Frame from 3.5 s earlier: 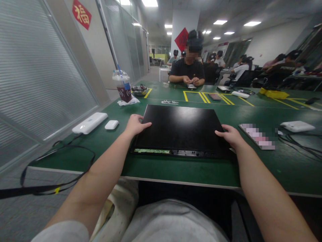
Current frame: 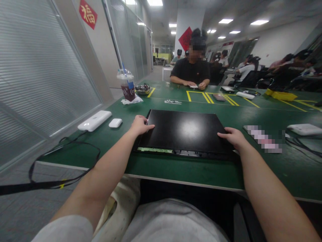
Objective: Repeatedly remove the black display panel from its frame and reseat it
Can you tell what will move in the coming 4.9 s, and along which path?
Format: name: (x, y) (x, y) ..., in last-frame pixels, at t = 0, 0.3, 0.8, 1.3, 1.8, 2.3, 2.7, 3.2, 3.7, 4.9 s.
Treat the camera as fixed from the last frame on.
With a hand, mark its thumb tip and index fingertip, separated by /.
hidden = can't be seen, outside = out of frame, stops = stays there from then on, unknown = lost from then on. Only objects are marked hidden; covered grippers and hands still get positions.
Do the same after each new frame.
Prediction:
left hand: (154, 126)/(148, 124) (154, 126)/(148, 124) (155, 127)/(148, 124) (154, 127)/(148, 124) (154, 127)/(147, 124) (154, 127)/(148, 124) (154, 127)/(148, 124) (152, 125)/(148, 122) (149, 124)/(144, 121) (145, 124)/(146, 122)

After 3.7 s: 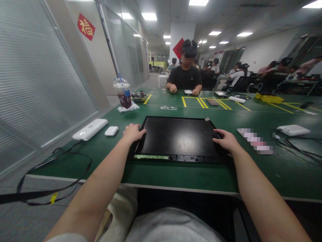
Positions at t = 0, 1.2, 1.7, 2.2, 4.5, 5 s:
black display panel: (179, 136) (177, 137) (177, 135) (177, 133) (181, 127) (182, 126)
left hand: (146, 130)/(141, 127) (142, 131)/(143, 129) (143, 127)/(144, 126) (146, 124)/(141, 119) (141, 119)/(140, 116) unknown

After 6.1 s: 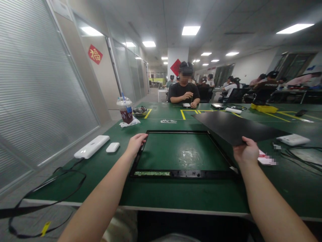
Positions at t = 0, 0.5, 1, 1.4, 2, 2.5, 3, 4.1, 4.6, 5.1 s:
black display panel: (236, 127) (237, 133) (235, 137) (235, 136) (232, 132) (199, 131) (189, 133) (185, 136) (184, 141) (183, 143)
left hand: (148, 135)/(148, 136) (152, 142)/(151, 141) (153, 144)/(153, 143) (153, 145)/(153, 144) (153, 144)/(153, 143) (139, 128)/(145, 133) (143, 135)/(144, 128) (148, 141)/(146, 129) (150, 142)/(146, 135) (152, 143)/(147, 137)
right hand: (241, 138)/(246, 135) (241, 138)/(245, 137) (235, 145)/(238, 140) (235, 146)/(237, 142) (238, 141)/(241, 139) (236, 139)/(234, 134) (228, 140)/(225, 136) (218, 144)/(218, 138) (218, 146)/(217, 138) (214, 147)/(217, 143)

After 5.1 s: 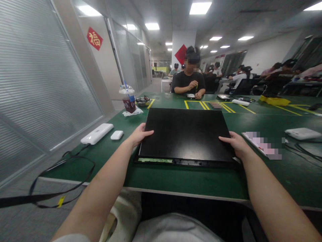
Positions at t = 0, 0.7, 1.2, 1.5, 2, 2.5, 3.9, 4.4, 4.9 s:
black display panel: (186, 133) (186, 134) (185, 136) (184, 138) stops

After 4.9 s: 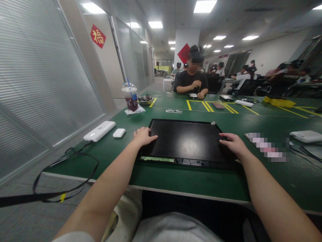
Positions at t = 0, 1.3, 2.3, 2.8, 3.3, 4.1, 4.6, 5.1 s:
black display frame with green circuit board: (188, 163) (188, 163) (188, 163) (186, 160) (185, 156) (185, 158) (185, 161) (185, 163)
left hand: (157, 136)/(151, 132) (146, 133)/(148, 131) (147, 133)/(147, 131) (148, 131)/(151, 130) (150, 123)/(151, 121) (152, 127)/(150, 120) (152, 128)/(154, 124) (158, 128)/(154, 130)
right hand: (220, 140)/(219, 135) (225, 144)/(221, 140) stops

